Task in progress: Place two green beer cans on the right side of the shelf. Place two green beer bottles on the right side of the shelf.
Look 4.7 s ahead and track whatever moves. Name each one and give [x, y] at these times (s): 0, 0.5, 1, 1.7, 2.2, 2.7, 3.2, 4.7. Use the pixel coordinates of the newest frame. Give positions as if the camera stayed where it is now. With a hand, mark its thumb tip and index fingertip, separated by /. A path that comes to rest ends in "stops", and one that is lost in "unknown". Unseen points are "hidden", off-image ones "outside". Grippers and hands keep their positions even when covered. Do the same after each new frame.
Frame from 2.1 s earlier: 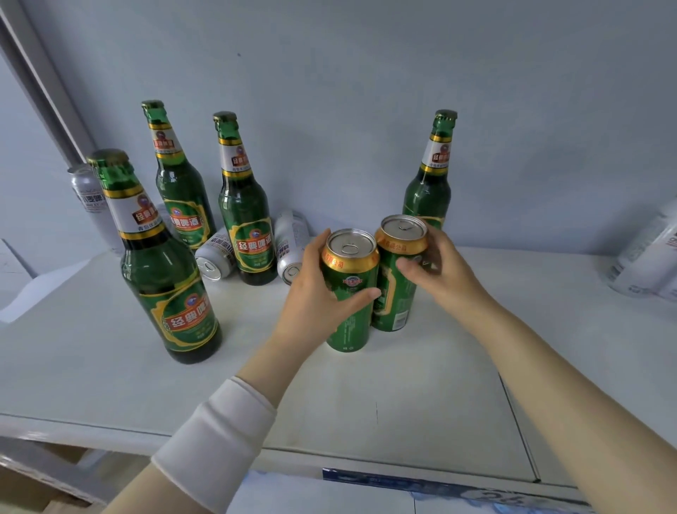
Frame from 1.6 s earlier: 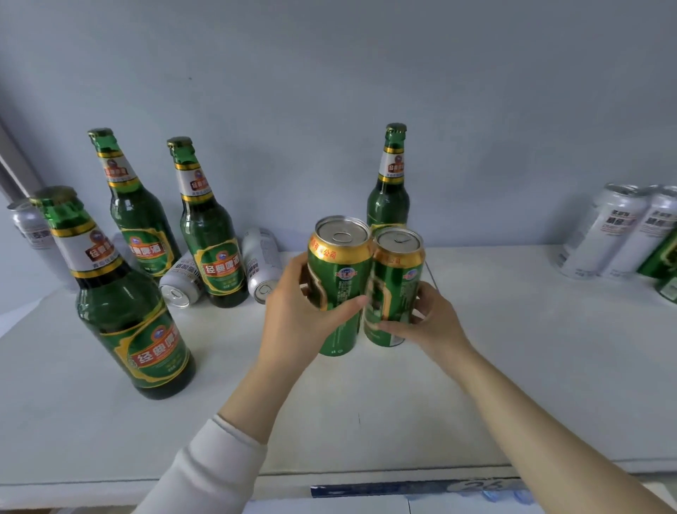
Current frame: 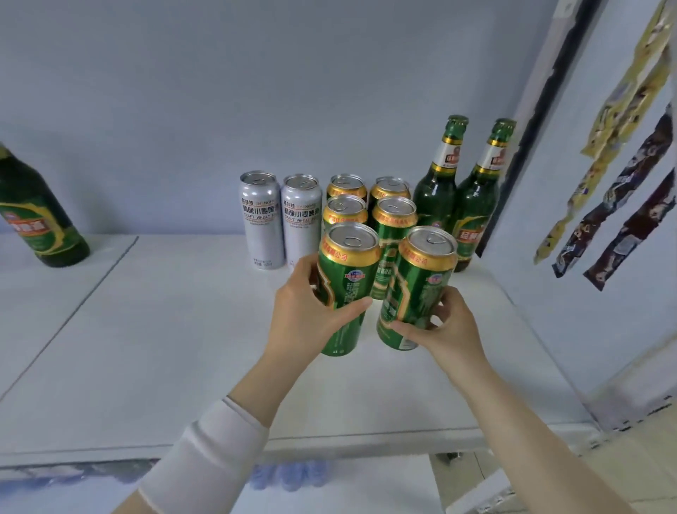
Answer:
green beer can: [416, 288] [410, 281] [402, 281] stops
left hand: [368, 300]/[333, 259] [379, 297]/[341, 264] [372, 278]/[355, 221] [367, 271]/[355, 211] [362, 264]/[354, 206] [274, 374]/[253, 312] outside outside
right hand: [389, 326]/[420, 289] [383, 320]/[412, 276] [377, 331]/[410, 296] [384, 329]/[411, 286] [381, 320]/[411, 282] [317, 404]/[343, 345] outside outside

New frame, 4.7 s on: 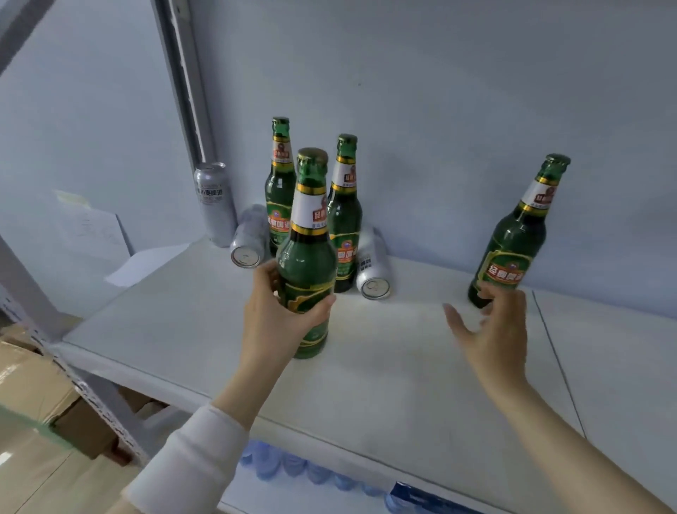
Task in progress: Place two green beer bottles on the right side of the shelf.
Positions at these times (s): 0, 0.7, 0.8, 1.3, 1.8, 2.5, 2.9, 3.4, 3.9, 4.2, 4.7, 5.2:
green beer bottle: [306, 270] [430, 250] [450, 244] outside hidden outside outside outside outside outside outside outside
green beer bottle: [514, 242] [526, 253] [550, 262] outside hidden hidden outside outside outside outside outside outside
left hand: [333, 297]/[289, 260] [457, 285]/[418, 241] [476, 284]/[437, 235] outside unknown
right hand: [443, 308]/[476, 284] [495, 273]/[525, 251] [512, 285]/[545, 262] outside unknown

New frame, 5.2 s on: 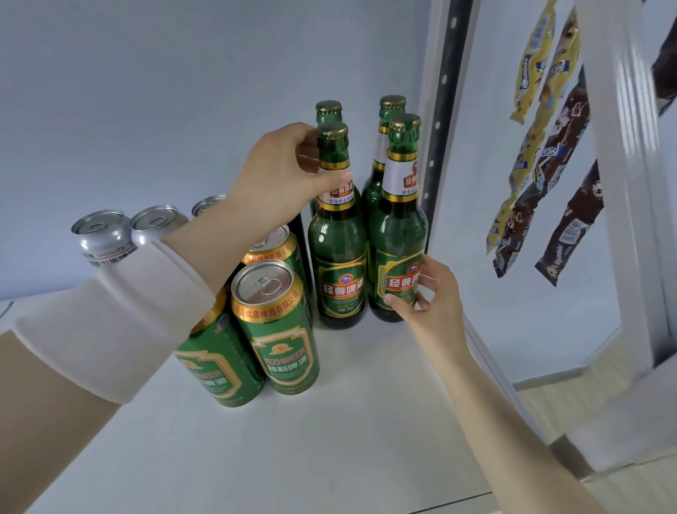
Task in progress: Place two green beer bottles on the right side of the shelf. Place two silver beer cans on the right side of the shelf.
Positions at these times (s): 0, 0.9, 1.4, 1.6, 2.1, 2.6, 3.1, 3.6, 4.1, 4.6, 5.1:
green beer bottle: [338, 242] [335, 228] stops
left hand: [353, 171]/[336, 143] [142, 250]/[137, 170] outside unknown
right hand: [385, 297]/[413, 255] [328, 257]/[365, 175] outside outside outside outside outside outside outside outside unknown

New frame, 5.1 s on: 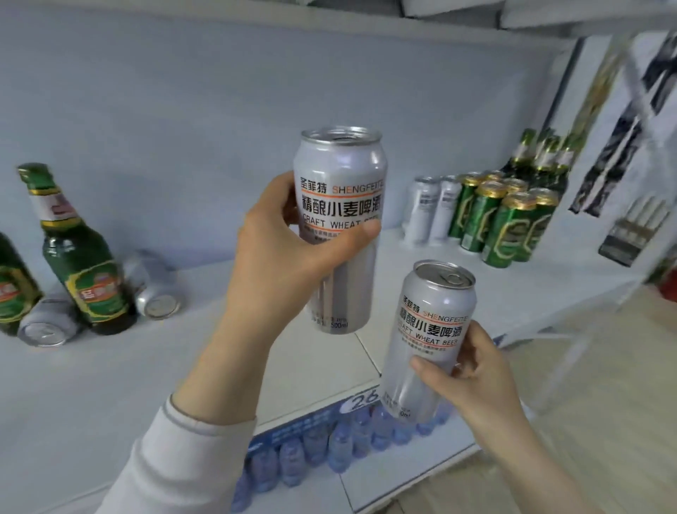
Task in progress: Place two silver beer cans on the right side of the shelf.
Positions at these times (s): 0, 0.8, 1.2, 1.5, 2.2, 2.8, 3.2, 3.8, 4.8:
silver beer can: [340, 228] [452, 218] [432, 229] [429, 230] [436, 229] [433, 222] [435, 222] [435, 214] [435, 214]
silver beer can: [427, 340] [502, 246] [471, 237] [464, 232] [460, 227] [458, 219] [461, 219] stops
left hand: [374, 225]/[336, 191] [479, 213]/[448, 195] [455, 224]/[427, 208] [448, 226]/[424, 209] [451, 216]/[436, 187] [447, 210]/[431, 184] [451, 211]/[423, 184] [347, 311]/[319, 279] [72, 339]/[21, 313]
right hand: [408, 371]/[427, 330] [491, 258]/[505, 236] [459, 247]/[471, 225] [457, 244]/[463, 221] [454, 250]/[470, 233] [448, 246]/[467, 236] [452, 246]/[472, 236] [376, 302]/[370, 268] [144, 321]/[160, 272]

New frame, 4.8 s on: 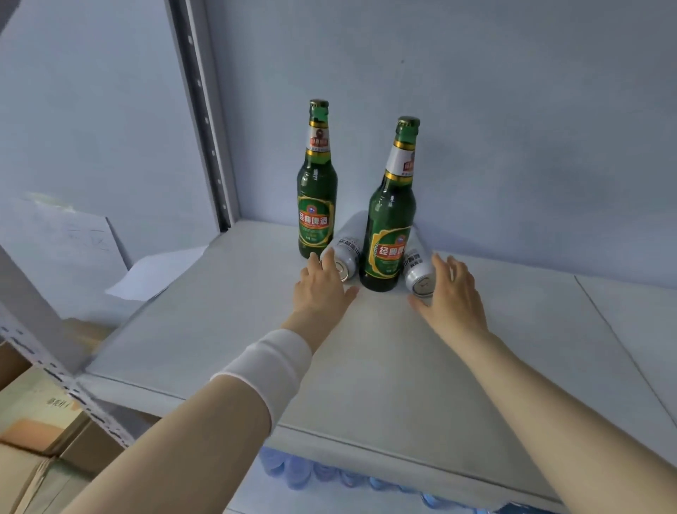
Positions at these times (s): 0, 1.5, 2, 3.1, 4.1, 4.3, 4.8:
silver beer can: [347, 247] [328, 258] [512, 248] outside outside outside outside
silver beer can: [417, 263] [443, 271] [581, 334] outside outside outside outside
left hand: [355, 285]/[327, 245] [353, 287]/[316, 225] [553, 293]/[499, 221] outside outside outside outside
right hand: [410, 295]/[438, 252] [398, 294]/[444, 267] [523, 367]/[575, 344] outside outside outside outside

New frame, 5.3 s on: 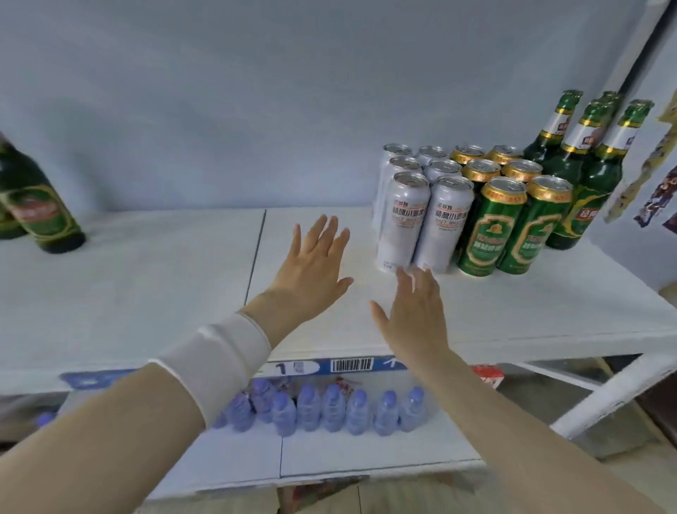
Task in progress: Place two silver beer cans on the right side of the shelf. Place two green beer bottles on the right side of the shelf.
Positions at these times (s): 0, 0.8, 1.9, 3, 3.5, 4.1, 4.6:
green beer bottle: [6, 220] [6, 220] outside [213, 187] [514, 229] [610, 228] [573, 230]
green beer bottle: [32, 199] [32, 199] [33, 185] [305, 305] [607, 321] outside [672, 234]
left hand: [351, 272]/[345, 222] outside outside [185, 246]/[186, 188] [530, 280]/[512, 222] [655, 265]/[631, 216] [634, 259]/[593, 222]
right hand: [373, 296]/[402, 262] outside [9, 218]/[41, 191] [257, 350]/[288, 314] [532, 353]/[577, 322] [659, 300]/outside [646, 272]/[664, 238]

